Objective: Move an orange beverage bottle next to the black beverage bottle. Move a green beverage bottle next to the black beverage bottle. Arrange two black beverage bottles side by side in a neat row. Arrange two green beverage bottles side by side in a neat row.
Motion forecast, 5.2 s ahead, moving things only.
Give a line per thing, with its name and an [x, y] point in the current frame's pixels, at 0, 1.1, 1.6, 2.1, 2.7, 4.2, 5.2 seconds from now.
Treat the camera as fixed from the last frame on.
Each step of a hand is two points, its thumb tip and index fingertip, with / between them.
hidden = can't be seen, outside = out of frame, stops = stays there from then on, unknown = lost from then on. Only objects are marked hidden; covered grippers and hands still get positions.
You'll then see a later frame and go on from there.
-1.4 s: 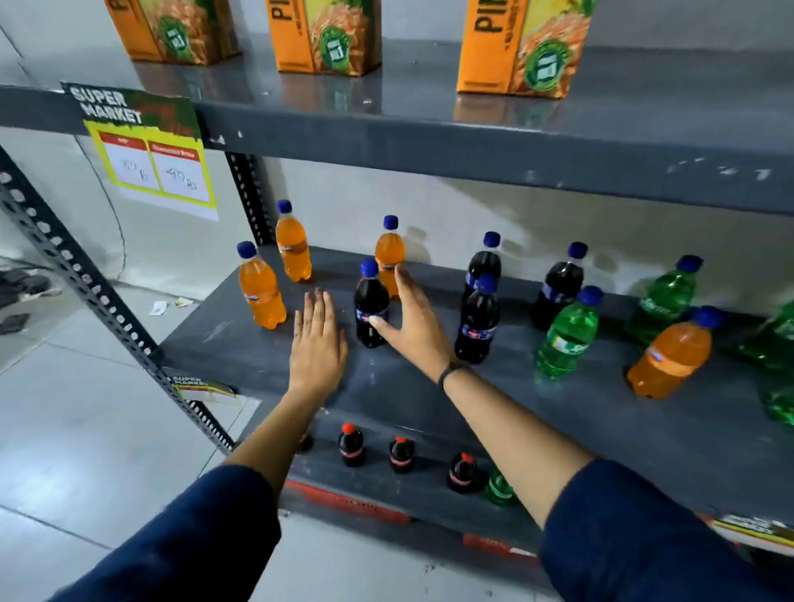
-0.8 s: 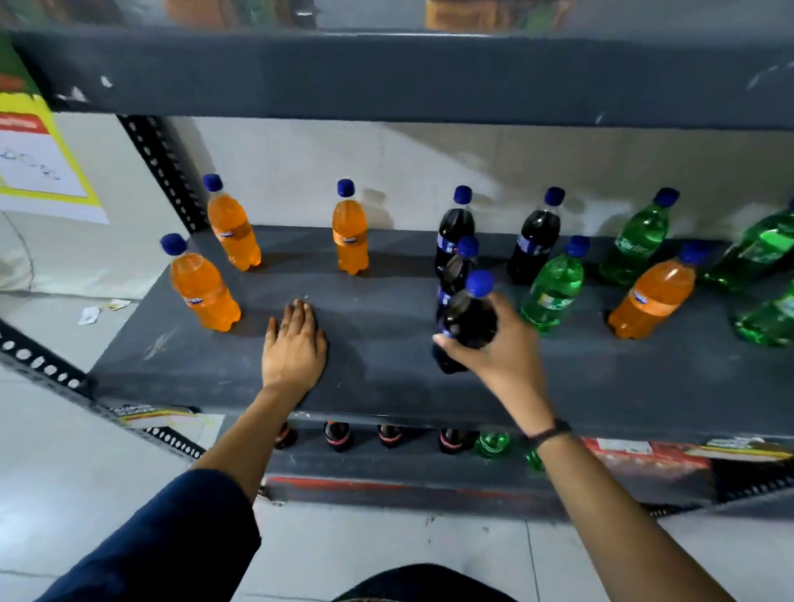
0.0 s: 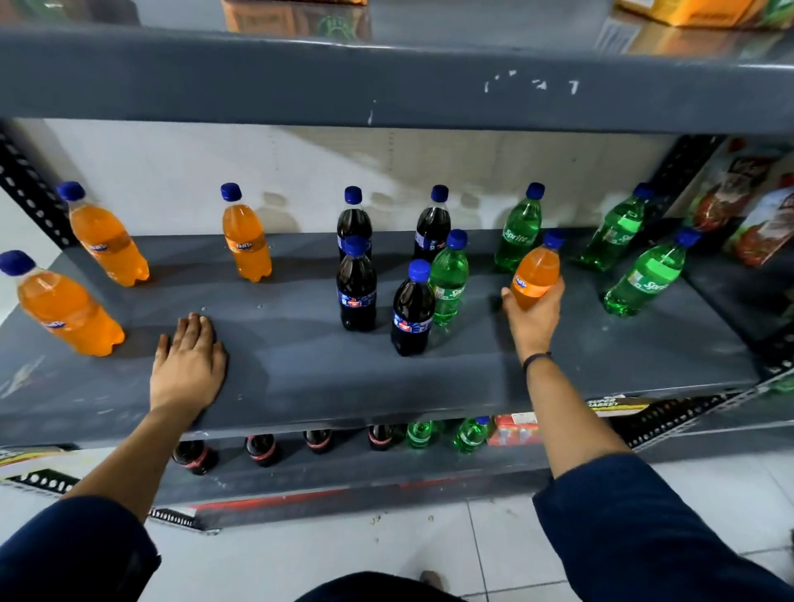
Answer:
black Pepsi bottle: [413, 310] [413, 310] [413, 310] [413, 310] [413, 310] [445, 282] [444, 281]
orange Fanta bottle: [536, 273] [230, 284] [228, 293] stops
green Sprite bottle: [448, 279] [448, 279] [448, 279] [453, 278] [551, 281] [549, 278] [537, 280]
left hand: [215, 344]/[200, 317] [210, 343]/[194, 318] [325, 362]/[309, 326] [328, 337]/[314, 310] [327, 336]/[313, 310] [373, 327]/[326, 310] [554, 310]/[516, 298]
right hand: [502, 292]/[548, 276] [211, 325]/[241, 289] [461, 351]/[458, 352] [433, 309]/[460, 284] [521, 307]/[563, 290] [428, 320]/[460, 293] [618, 304]/[637, 298]

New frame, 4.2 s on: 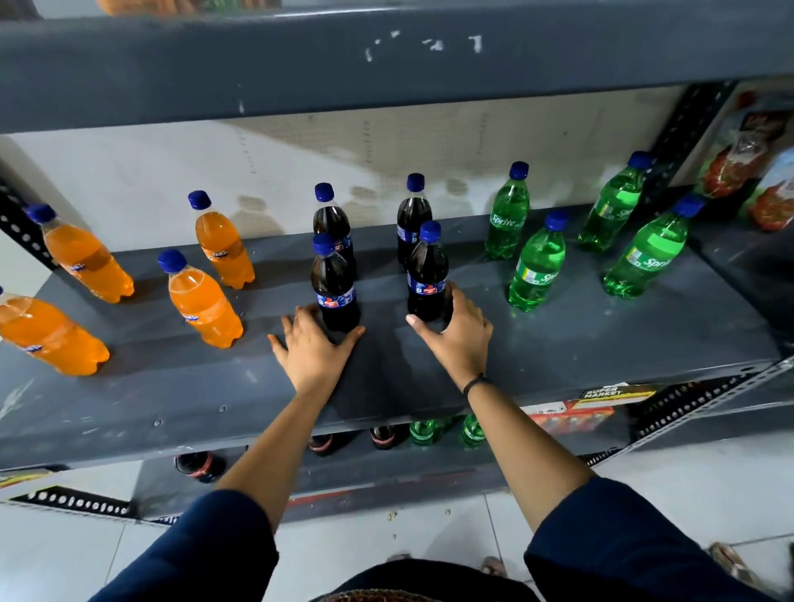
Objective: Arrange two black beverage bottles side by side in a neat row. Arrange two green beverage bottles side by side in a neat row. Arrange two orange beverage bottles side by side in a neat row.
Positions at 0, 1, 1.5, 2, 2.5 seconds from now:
green Sprite bottle: [537, 263] [527, 266] [523, 272] stops
green Sprite bottle: [650, 251] [649, 252] [668, 247] hidden hidden
left hand: [357, 327]/[309, 312] [548, 296]/[507, 286] [493, 327]/[471, 311] [142, 388]/[95, 391] [98, 346]/[50, 352]
right hand: [412, 316]/[445, 285] [618, 285]/[640, 276] [599, 310]/[617, 305] [245, 382]/[264, 342] [185, 337]/[225, 314]

